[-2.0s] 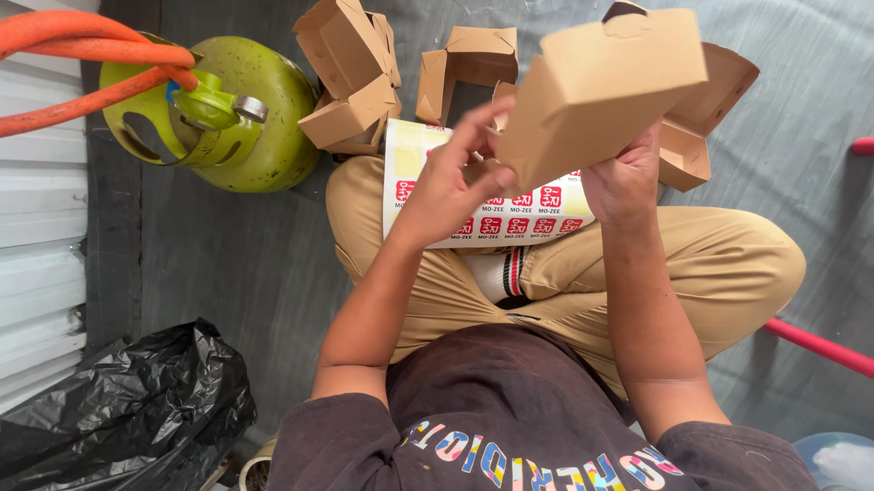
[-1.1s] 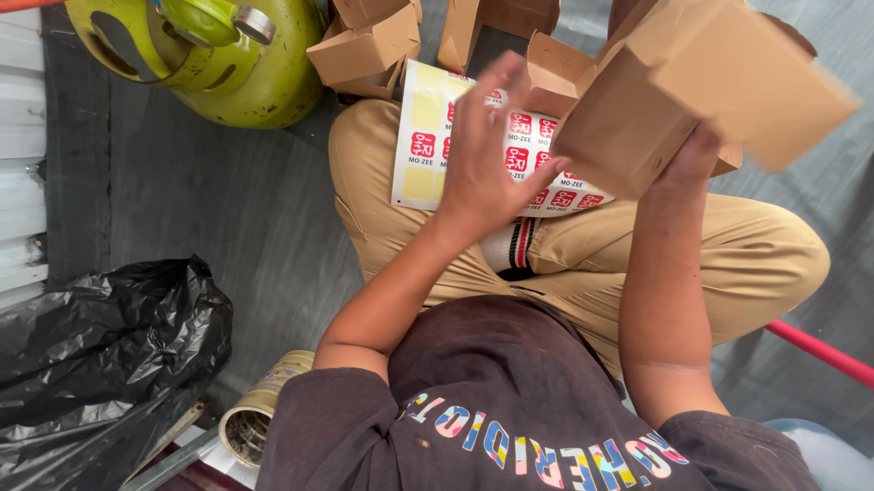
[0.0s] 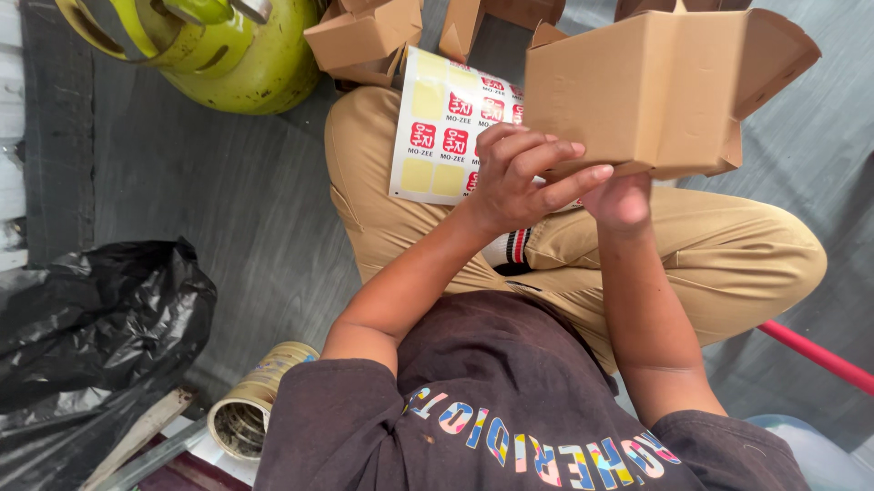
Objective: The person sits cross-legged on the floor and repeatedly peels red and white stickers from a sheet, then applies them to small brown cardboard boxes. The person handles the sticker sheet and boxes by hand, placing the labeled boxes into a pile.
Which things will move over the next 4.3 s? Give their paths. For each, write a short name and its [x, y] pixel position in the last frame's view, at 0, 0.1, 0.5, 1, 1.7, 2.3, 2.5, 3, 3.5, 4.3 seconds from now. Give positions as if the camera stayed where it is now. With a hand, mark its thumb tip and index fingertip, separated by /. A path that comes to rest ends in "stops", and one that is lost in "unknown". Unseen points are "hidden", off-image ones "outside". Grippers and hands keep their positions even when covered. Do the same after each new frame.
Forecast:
sheet of red and white stickers: [464, 134] [464, 134] [464, 134] [505, 156] [507, 138] [506, 135] [503, 137] [497, 145] [488, 153] [488, 153]
brown cardboard box: [635, 93] [657, 96] [624, 118] [537, 78] [492, 42] [492, 42] [492, 42] [492, 42] [492, 42] [503, 27]
red and white sticker: hidden hidden hidden hidden [502, 138] [498, 149] [493, 153] [548, 132] [527, 133] [468, 109]
left hand: [583, 166]/[601, 159] [570, 147]/[579, 128] [506, 92]/[496, 43] [441, 139]/[426, 117] [477, 163]/[483, 156] [493, 177]/[483, 169] [492, 181]/[484, 170] [457, 183]/[435, 174] [496, 167]/[509, 142] [445, 103]/[436, 108]
right hand: [634, 208]/[616, 119] [639, 210]/[629, 109] [683, 184]/[647, 79] [532, 130]/[586, 77] [486, 157]/[498, 126] [491, 167]/[503, 145] [495, 168]/[498, 159] [568, 125]/[567, 128] [545, 134]/[544, 135] outside

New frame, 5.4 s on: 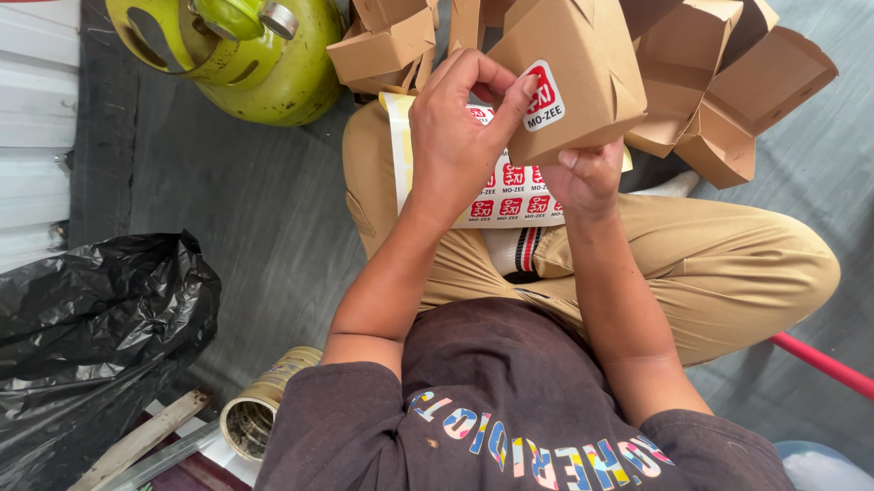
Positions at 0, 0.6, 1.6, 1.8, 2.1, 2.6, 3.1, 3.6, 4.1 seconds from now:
brown cardboard box: [571, 75] [587, 75] [515, 63] stops
brown cardboard box: [585, 74] [585, 74] [585, 74] [585, 74] [585, 74] [585, 74] [585, 74] [585, 74] [617, 66]
red and white sticker: [541, 95] [579, 84] hidden hidden hidden hidden hidden hidden hidden
red and white sticker: hidden hidden [472, 138] [472, 138] [469, 127] [467, 142] [502, 125] [496, 157] [453, 105]
left hand: [535, 83]/[509, 92] [597, 197]/[588, 81] [449, 147]/[404, 101] [451, 145]/[398, 94] [464, 156]/[383, 82] [465, 163]/[403, 84] [432, 172]/[396, 102] [472, 165]/[473, 154] [444, 136]/[425, 112]
right hand: [564, 158]/[572, 83] [603, 147]/[601, 66] [470, 164]/[469, 116] [467, 166]/[465, 124] [467, 175]/[459, 129] [472, 161]/[468, 142] [523, 114]/[526, 110] [517, 130]/[510, 127] [541, 114]/[549, 95]

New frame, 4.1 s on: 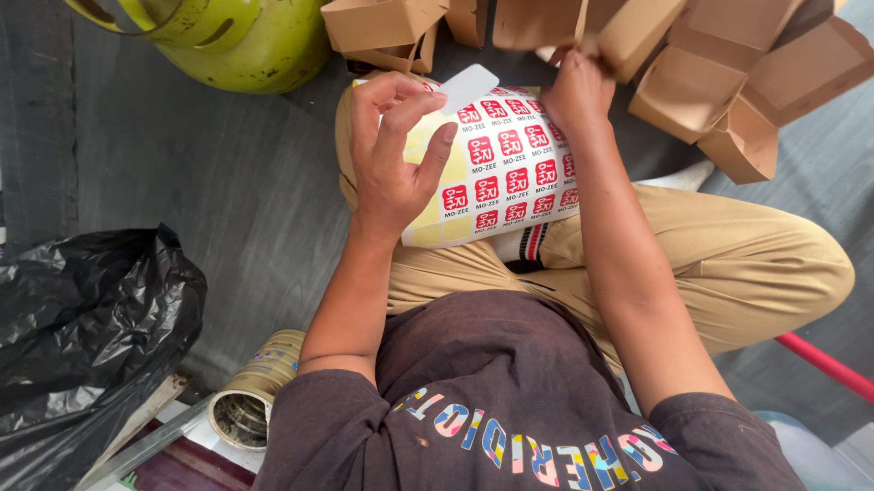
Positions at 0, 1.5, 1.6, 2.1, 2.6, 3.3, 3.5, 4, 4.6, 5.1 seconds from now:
brown cardboard box: [535, 22] outside outside [623, 56] [593, 69] [592, 37] [591, 39] [574, 17] [534, 76] [534, 76]
brown cardboard box: [382, 20] [382, 20] [382, 20] [382, 20] [382, 20] [382, 20] [382, 20] outside [634, 70] [658, 51]
brown cardboard box: [636, 34] outside stops
red and white sticker: hidden hidden hidden hidden outside [554, 9] [563, 25] [543, 3] hidden hidden
red and white sticker: [467, 87] [397, 42] [398, 47] [402, 20] outside hidden hidden hidden outside [569, 50]
left hand: [455, 124]/[435, 96] [434, 122]/[378, 65] [432, 124]/[377, 68] [503, 123]/[435, 53] [555, 108]/[432, 8] [579, 53]/outside [570, 68]/outside outside [502, 139]/outside [547, 37]/[536, 39]
right hand: [547, 83]/[556, 61] [524, 2]/outside outside [700, 10]/outside [613, 121]/[631, 25] [587, 100]/[583, 81] [586, 106]/[591, 95] [569, 74]/[595, 28] [758, 60]/outside [677, 71]/outside

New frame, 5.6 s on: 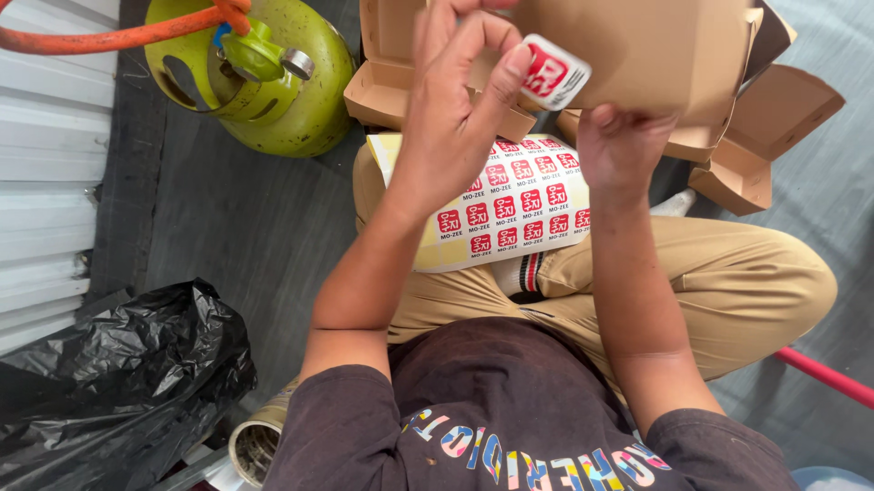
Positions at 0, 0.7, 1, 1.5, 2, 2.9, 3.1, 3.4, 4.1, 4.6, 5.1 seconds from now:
sheet of red and white stickers: [492, 198] [492, 198] [492, 198] [492, 198] [492, 198] [464, 183] [463, 178] [462, 178] [457, 167] [463, 171] [459, 181]
brown cardboard box: [635, 57] [666, 73] [638, 70] [603, 61] [625, 66] [594, 108] stops
red and white sticker: [552, 72] [593, 68] [576, 64] [605, 47] [621, 38] hidden hidden hidden hidden hidden hidden
left hand: [531, 59]/[515, 72] [584, 64]/[553, 81] [594, 69]/[527, 55] [612, 134]/[569, 39] [510, 145]/[492, 103] [463, 200]/[429, 164] [463, 194]/[431, 161] [461, 194]/[433, 164] [464, 197]/[439, 169] [451, 198]/[447, 176] [448, 198]/[457, 183]
right hand: [596, 121]/[611, 82] [557, 119]/[593, 72] [549, 122]/[603, 76] [530, 116]/[555, 69] [579, 115]/[580, 92] [471, 218]/[476, 188] [471, 221]/[477, 186] [465, 227]/[472, 192] [466, 214]/[475, 191] [466, 209]/[483, 174] [475, 201]/[481, 172]

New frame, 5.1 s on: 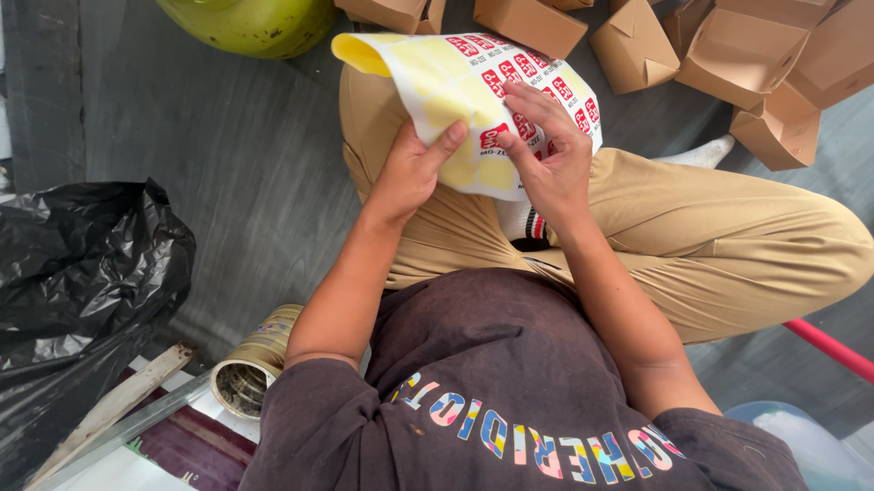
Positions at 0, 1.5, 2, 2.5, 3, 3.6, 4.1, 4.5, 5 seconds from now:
sheet of red and white stickers: [478, 106] [506, 104] [464, 111] stops
brown cardboard box: [382, 12] [382, 12] [382, 12] [382, 12] outside outside [777, 81] [788, 120] [807, 124]
red and white sticker: [494, 139] [522, 145] [533, 114] [444, 48] outside outside [765, 126] [820, 171] [812, 167]
left hand: [460, 127]/[471, 107] [451, 118]/[474, 103] [433, 129]/[371, 78] [427, 81]/[413, 78] [366, 60]/[351, 54] outside [684, 80]/[669, 68] [746, 102]/[726, 90] [757, 124]/[723, 92]
right hand: [495, 134]/[506, 97] [528, 130]/[536, 132] [522, 120]/[528, 119] [475, 74]/[473, 68] outside outside [774, 100]/[776, 117] [796, 143]/[791, 149] [784, 159]/[777, 162]

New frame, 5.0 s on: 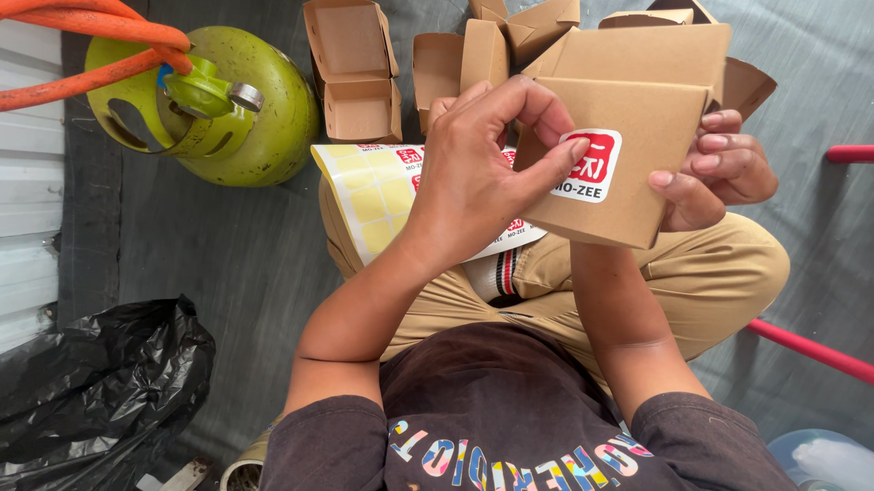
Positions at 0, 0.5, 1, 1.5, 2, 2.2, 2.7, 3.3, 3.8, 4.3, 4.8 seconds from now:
brown cardboard box: [621, 143] [622, 141] [672, 129] [651, 135] [639, 77] [613, 109] [588, 92] stops
brown cardboard box: [355, 75] [355, 75] [355, 75] [355, 75] [355, 75] [356, 85] [371, 82] [498, 95] [425, 125] [473, 137] [519, 138]
brown cardboard box: hidden hidden hidden hidden hidden hidden hidden [516, 63] [521, 94] [496, 107] [496, 91]
red and white sticker: [586, 165] [598, 167] [627, 150] [594, 175] hidden hidden hidden hidden hidden hidden hidden
left hand: [586, 150]/[556, 136] [630, 239]/[620, 124] [615, 235]/[625, 147] [612, 242]/[605, 133] [526, 143]/[518, 121] [411, 78]/[391, 52] [392, 119]/[395, 122] [502, 160]/[490, 142] [439, 118]/[448, 133] [520, 181]/[508, 157] [389, 192]/[323, 162]
right hand: [653, 173]/[651, 176] [683, 157]/[677, 174] [688, 161]/[687, 177] [647, 145]/[646, 148] [593, 74]/[569, 62] [590, 112]/[565, 93] [573, 97]/[562, 66] [520, 125]/[514, 85] [522, 123]/[535, 59] [500, 136]/[513, 88] [439, 200]/[432, 168]

